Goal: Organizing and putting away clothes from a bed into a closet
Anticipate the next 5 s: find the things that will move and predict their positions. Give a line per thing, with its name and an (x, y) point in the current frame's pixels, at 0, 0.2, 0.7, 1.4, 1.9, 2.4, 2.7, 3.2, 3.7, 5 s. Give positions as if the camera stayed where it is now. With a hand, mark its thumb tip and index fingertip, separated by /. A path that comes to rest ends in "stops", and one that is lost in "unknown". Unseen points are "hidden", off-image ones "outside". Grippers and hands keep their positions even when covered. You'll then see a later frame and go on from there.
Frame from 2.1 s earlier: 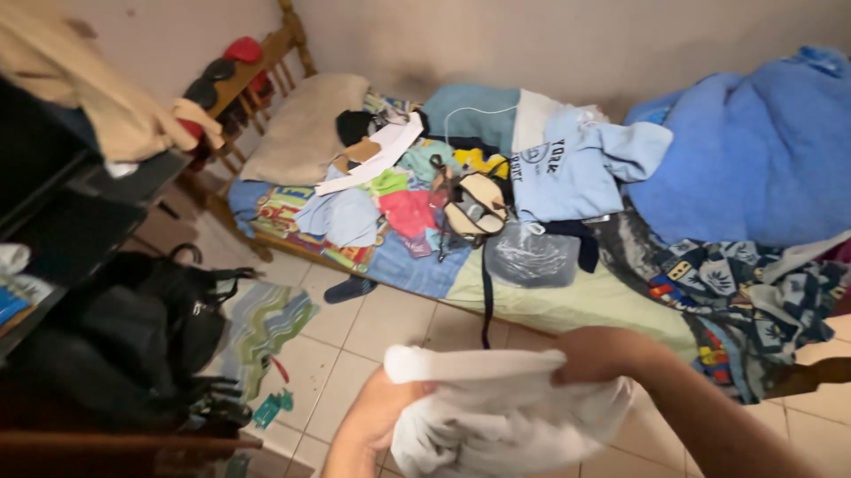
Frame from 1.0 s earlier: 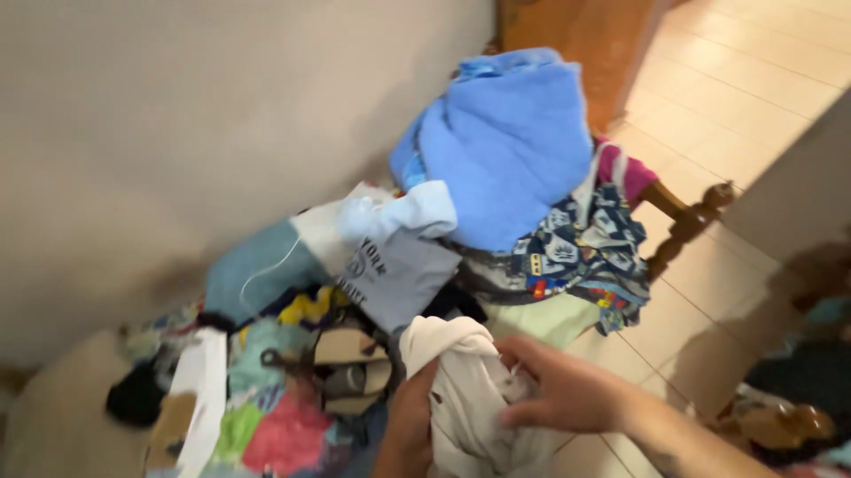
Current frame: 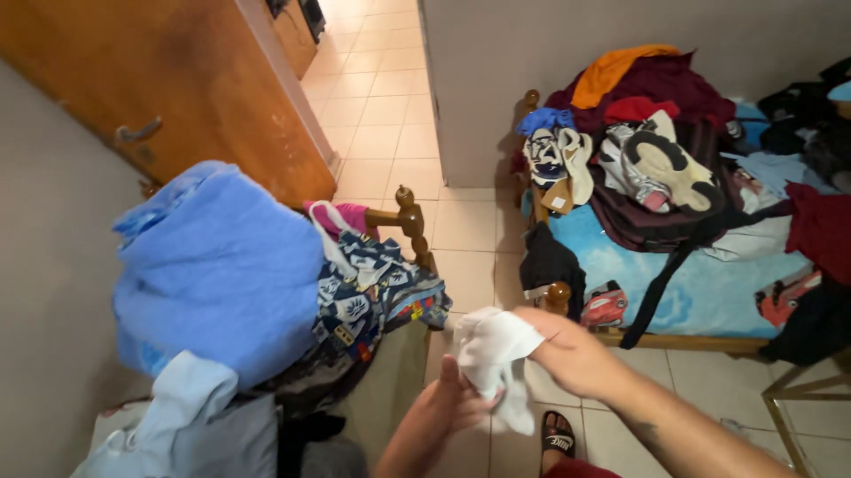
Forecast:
white T-shirt: (495, 356) (524, 320) (600, 275) (640, 230) (650, 298) (762, 458) outside outside outside hidden
left hand: (449, 358)/(492, 384) (496, 327)/(486, 341) (555, 260)/(565, 259) (636, 213)/(640, 193) (683, 280)/(694, 274) (765, 393)/(785, 392) outside outside outside unknown
right hand: (518, 337)/(496, 330) (537, 317)/(523, 324) (621, 227)/(588, 221) (642, 248)/(656, 229) (657, 310)/(671, 293) outside outside unknown

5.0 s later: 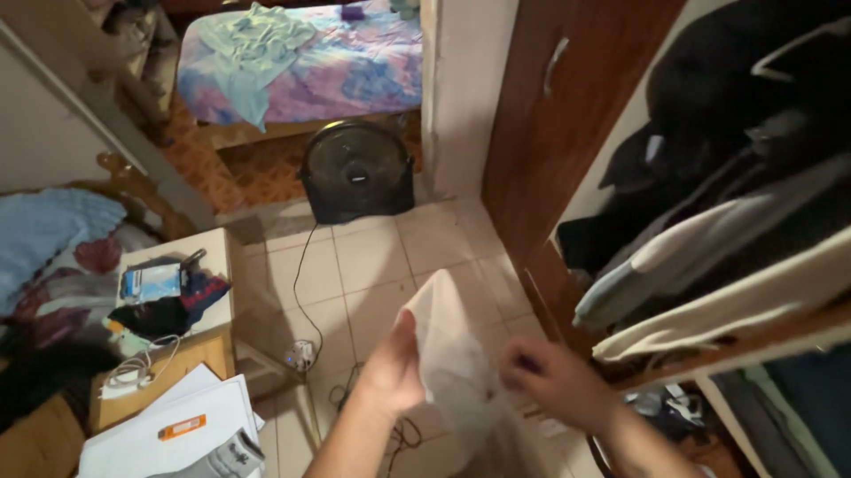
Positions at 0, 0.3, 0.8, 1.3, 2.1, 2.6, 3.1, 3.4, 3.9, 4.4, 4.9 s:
white T-shirt: (456, 365) (432, 307) (367, 222) (269, 184) (201, 212) (213, 298) outside outside outside hidden outside
left hand: (406, 314)/(452, 311) (391, 275)/(427, 262) (304, 216)/(344, 207) (237, 172)/(254, 163) (170, 295)/(163, 294) (250, 402)/(258, 401) outside outside unknown
right hand: (505, 375)/(509, 381) (457, 328)/(449, 299) (400, 175)/(398, 186) (310, 202)/(284, 171) (182, 141)/(170, 142) (97, 233)/(91, 238) (69, 395)/(69, 422) outside outside outside outside

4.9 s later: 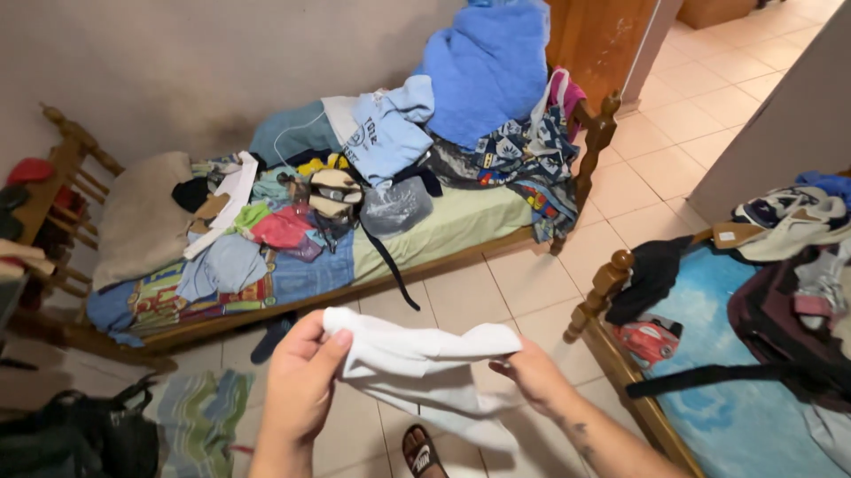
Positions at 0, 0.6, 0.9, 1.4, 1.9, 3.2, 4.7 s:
white T-shirt: (423, 372) (333, 243) (296, 252) (261, 220) (294, 183) (401, 128) (618, 241)
left hand: (347, 333)/(353, 322) (314, 240)/(337, 222) (228, 204)/(234, 181) (130, 209)/(132, 202) (167, 189)/(154, 181) (410, 129)/(415, 120) (657, 210)/(651, 225)
right hand: (498, 352)/(482, 333) (336, 232)/(344, 207) (375, 279)/(372, 276) (369, 173)/(360, 176) (421, 140)/(418, 142) (427, 108)/(430, 120) (661, 255)/(655, 260)

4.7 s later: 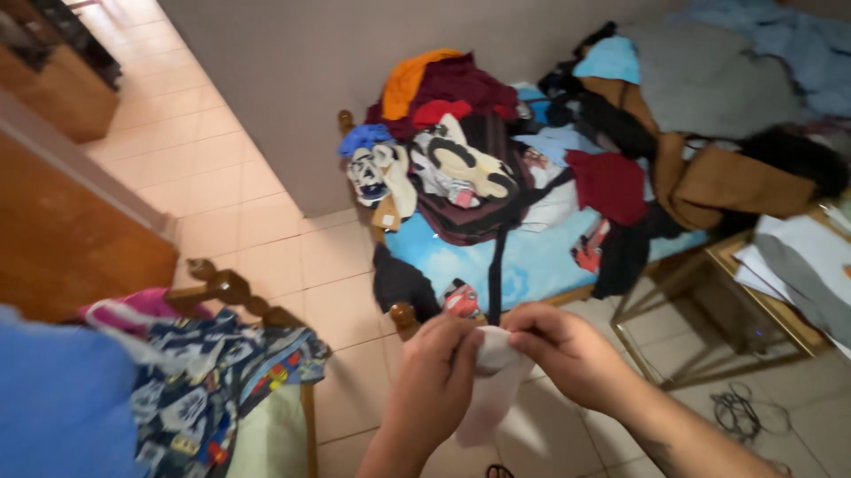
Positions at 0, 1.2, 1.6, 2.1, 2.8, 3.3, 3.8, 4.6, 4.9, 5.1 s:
white T-shirt: (492, 382) (505, 436) outside outside outside outside (517, 453) (562, 412) (602, 467) outside
left hand: (475, 334)/(482, 341) (548, 395)/(555, 375) outside outside outside outside (592, 426)/(591, 421) (544, 152)/(543, 153) (572, 184)/(569, 184) (607, 218)/(607, 210)
right hand: (510, 338)/(509, 343) (567, 436)/(552, 431) outside outside outside outside outside/(540, 475) outside outside outside

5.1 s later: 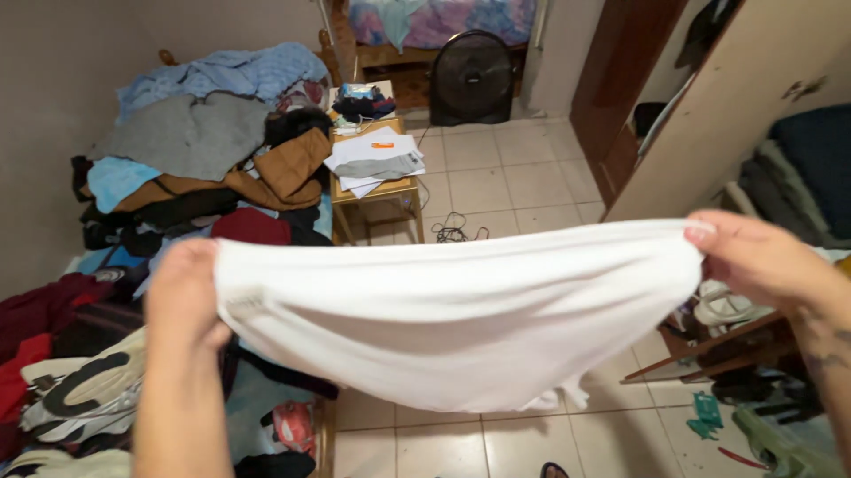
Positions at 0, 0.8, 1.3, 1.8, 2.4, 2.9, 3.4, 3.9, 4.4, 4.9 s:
white T-shirt: (459, 312) (563, 366) (553, 285) (536, 255) (540, 276) (503, 262) (510, 248) (500, 257) (483, 262) (480, 335)
left hand: (226, 251)/(218, 248) (506, 372)/(514, 364) (369, 253)/(396, 257) (334, 205)/(344, 214) (340, 261)/(341, 277) (295, 229)/(301, 223) (300, 238)/(302, 222) (293, 254)/(298, 239) (276, 272)/(280, 264) (269, 288)/(261, 265)
right hand: (689, 232)/(680, 248) (632, 367)/(624, 382) (710, 219)/(697, 221) (734, 136)/(729, 143) (737, 150)/(736, 161) (695, 155)/(688, 152) (707, 151)/(694, 141) (694, 167)/(681, 164) (683, 157)/(683, 167) (632, 306)/(629, 325)

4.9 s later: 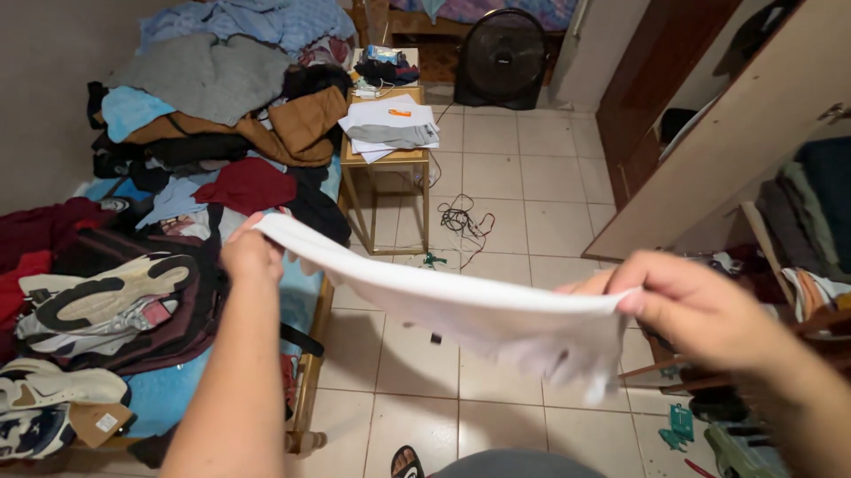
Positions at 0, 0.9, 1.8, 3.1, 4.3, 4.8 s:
white T-shirt: (465, 312) (525, 370) (533, 315) (713, 179) hidden hidden
left hand: (265, 238)/(260, 215) (527, 317)/(517, 302) (482, 306)/(481, 319) (673, 130)/(666, 133) unknown
right hand: (621, 298)/(615, 318) (518, 321)/(515, 283) (583, 272)/(587, 271) (781, 209)/(774, 212) outside outside

